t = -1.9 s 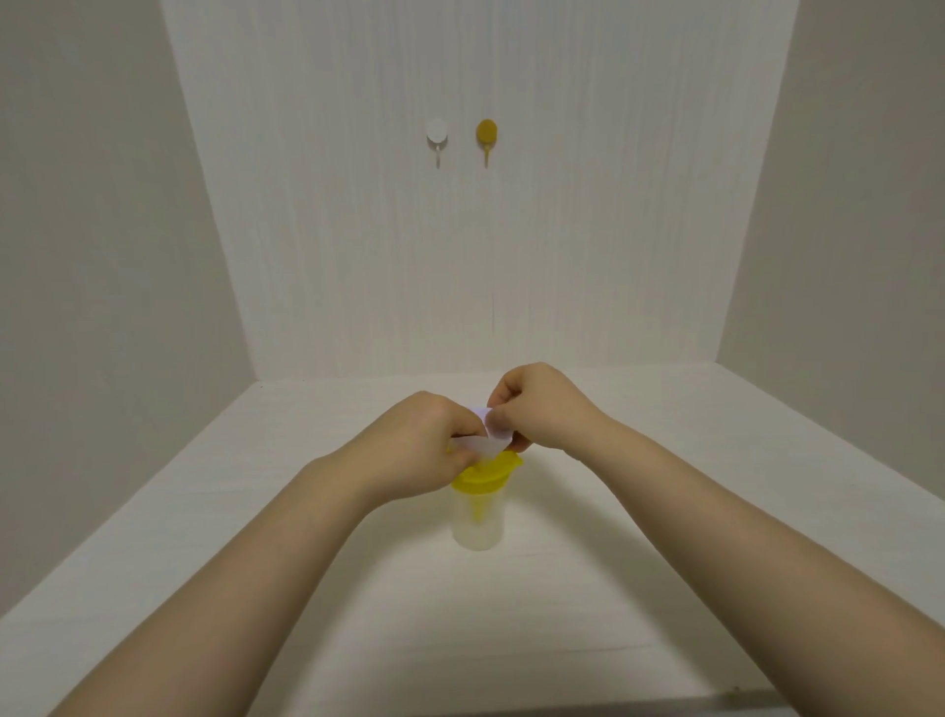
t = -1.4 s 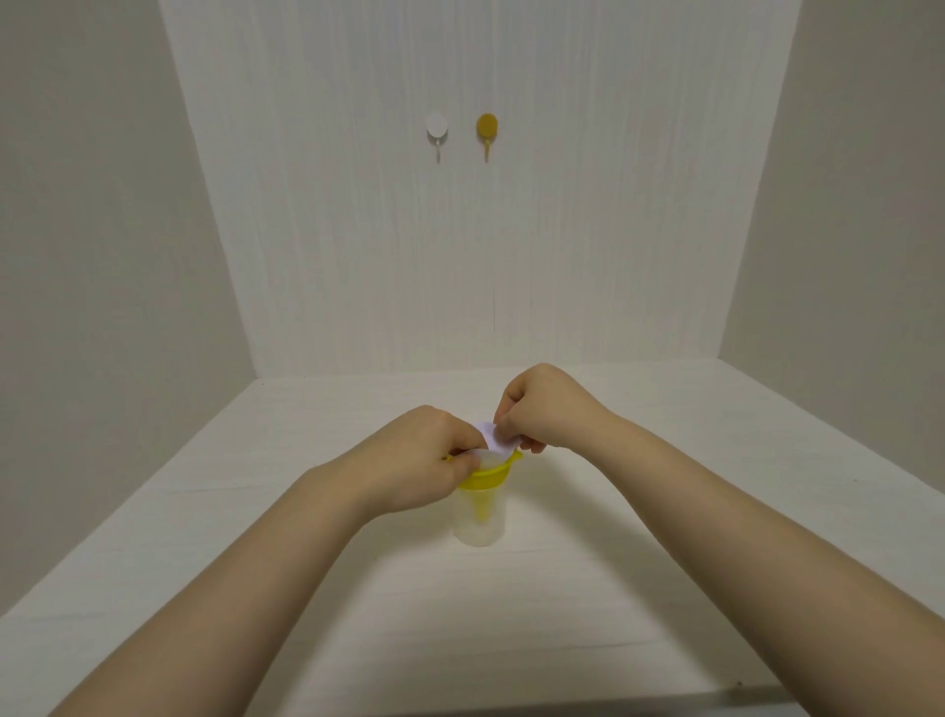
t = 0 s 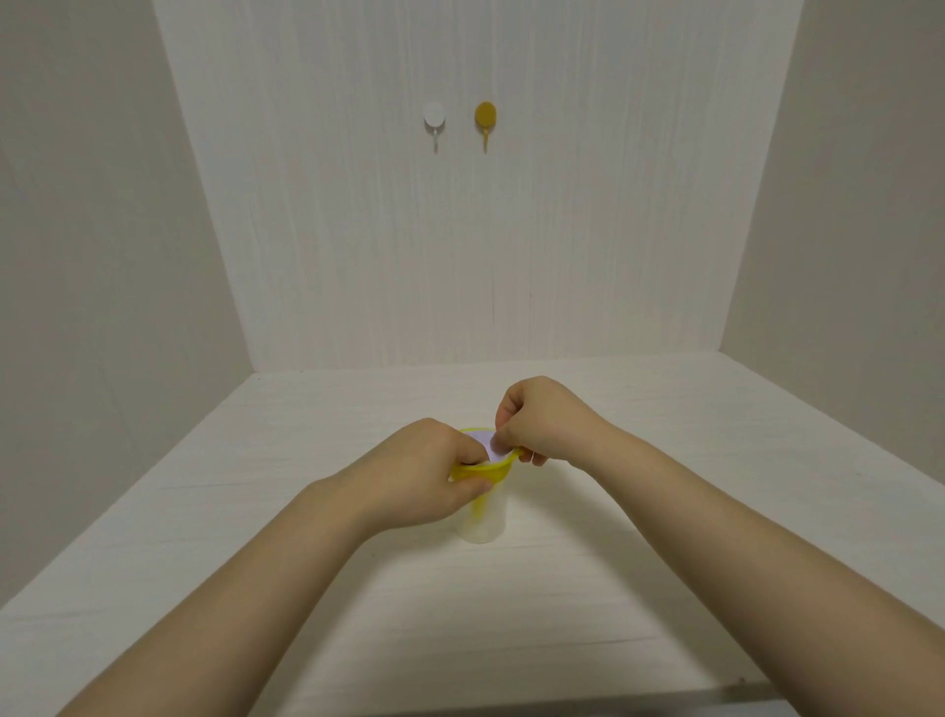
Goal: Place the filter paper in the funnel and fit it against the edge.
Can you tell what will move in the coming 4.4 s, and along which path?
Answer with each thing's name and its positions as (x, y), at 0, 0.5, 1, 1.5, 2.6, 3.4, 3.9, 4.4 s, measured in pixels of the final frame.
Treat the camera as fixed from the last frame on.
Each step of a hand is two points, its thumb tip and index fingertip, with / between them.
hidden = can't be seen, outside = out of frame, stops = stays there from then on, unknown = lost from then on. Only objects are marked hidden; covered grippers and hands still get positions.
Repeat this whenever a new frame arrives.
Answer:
left hand: (485, 470)/(467, 477) (485, 471)/(469, 482) (487, 480)/(493, 477) (456, 431)/(453, 438) (457, 441)/(456, 451) (465, 428)/(473, 433) (446, 434)/(454, 446) (480, 459)/(467, 441)
right hand: (499, 443)/(506, 434) (503, 443)/(502, 434) (502, 445)/(502, 437) (507, 443)/(504, 438) (488, 441)/(489, 438) (484, 444)/(488, 439) (507, 450)/(492, 441) (501, 451)/(484, 441)

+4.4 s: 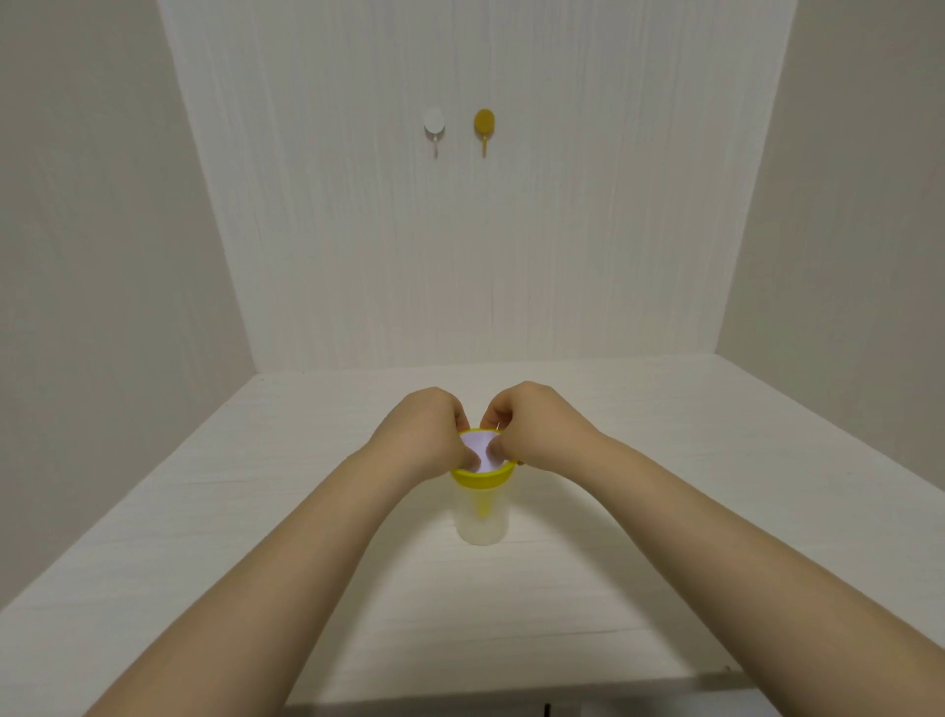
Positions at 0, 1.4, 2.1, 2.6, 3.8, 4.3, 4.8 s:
left hand: (478, 457)/(465, 439) (458, 451)/(461, 450) (468, 439)/(471, 445) (462, 446)/(461, 451) (472, 440)/(470, 433) (475, 436)/(476, 436) (463, 448)/(465, 452)
right hand: (498, 449)/(481, 439) (484, 438)/(482, 439) (483, 451)/(496, 447) (495, 445)/(487, 447) (507, 454)/(501, 441) stops

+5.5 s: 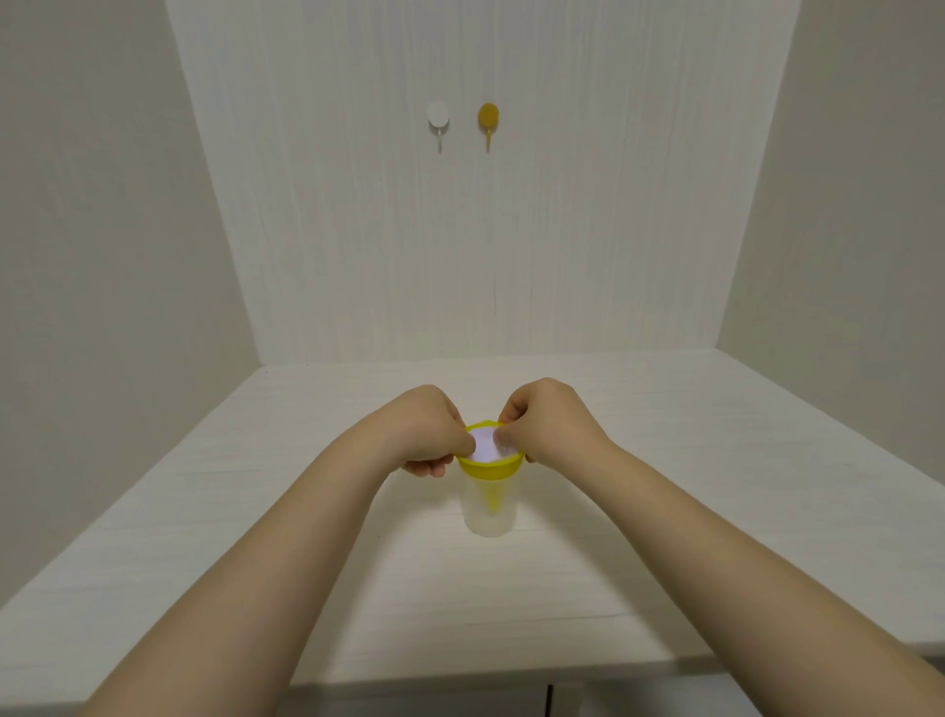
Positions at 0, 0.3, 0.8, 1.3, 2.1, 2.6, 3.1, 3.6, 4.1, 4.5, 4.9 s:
left hand: (459, 444)/(464, 449) (473, 448)/(464, 450) (488, 435)/(470, 440) (476, 435)/(471, 439) (465, 440)/(471, 436) (472, 443)/(465, 447) (480, 441)/(473, 442) (473, 436)/(471, 438) stops

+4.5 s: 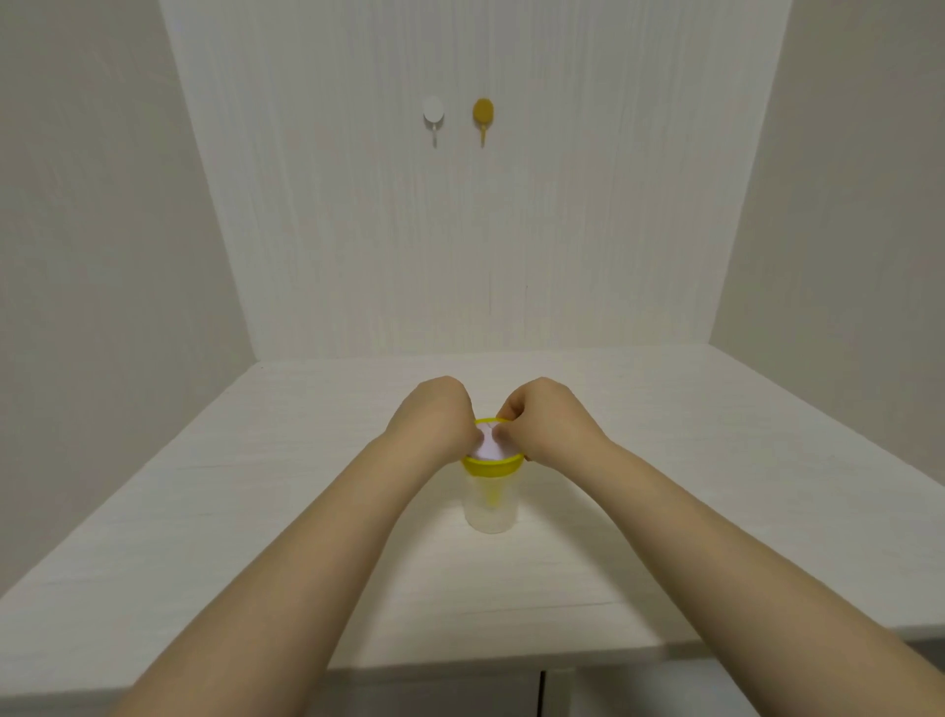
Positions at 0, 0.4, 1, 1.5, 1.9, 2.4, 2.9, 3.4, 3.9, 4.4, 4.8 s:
white filter paper cone: (492, 442) (494, 442) (501, 439) (500, 440) (501, 440) (509, 438) (505, 441) (507, 441) (508, 442) (509, 441) (515, 437)
yellow plastic funnel: (493, 461) (494, 462) (502, 461) (500, 461) (501, 462) (507, 460) (505, 463) (506, 463) (508, 464) stops
left hand: (470, 428)/(466, 428) (463, 426)/(464, 427) (464, 432)/(470, 435) (463, 427)/(467, 432) (460, 425)/(466, 427) (468, 428)/(478, 427) (477, 424)/(477, 437) (465, 425)/(467, 432) (464, 430)/(461, 435) (483, 414)/(473, 417) (524, 466)/(536, 466)
right hand: (502, 427)/(507, 434) (502, 425)/(500, 434) (530, 433)/(511, 432) (515, 428)/(504, 434) (515, 425)/(504, 432) (542, 429)/(516, 431) (529, 423)/(505, 424) (530, 433)/(529, 443) (542, 435)/(524, 439) (537, 433)/(513, 431) (539, 435)/(512, 432)

